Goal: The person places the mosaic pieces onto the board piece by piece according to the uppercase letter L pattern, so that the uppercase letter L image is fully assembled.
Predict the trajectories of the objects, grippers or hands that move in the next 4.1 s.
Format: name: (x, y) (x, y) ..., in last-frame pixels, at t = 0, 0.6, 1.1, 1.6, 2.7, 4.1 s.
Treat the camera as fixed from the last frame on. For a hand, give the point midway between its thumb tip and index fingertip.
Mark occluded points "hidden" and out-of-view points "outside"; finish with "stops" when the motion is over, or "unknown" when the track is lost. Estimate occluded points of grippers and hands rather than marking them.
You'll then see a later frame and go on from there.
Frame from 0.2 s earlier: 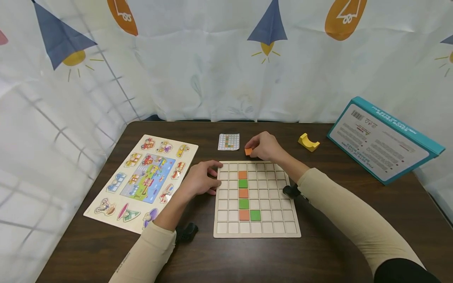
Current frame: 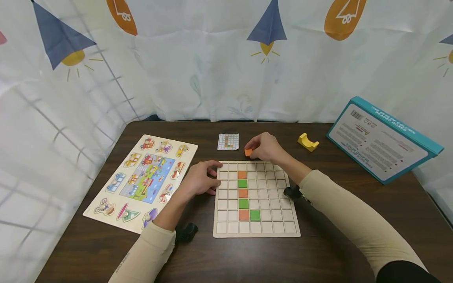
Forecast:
orange square mosaic tile: (248, 153) (251, 156) (254, 163) (257, 172) (265, 194) (267, 213)
right hand: (242, 153) (244, 158) (246, 165) (250, 175) (258, 198) (261, 218)

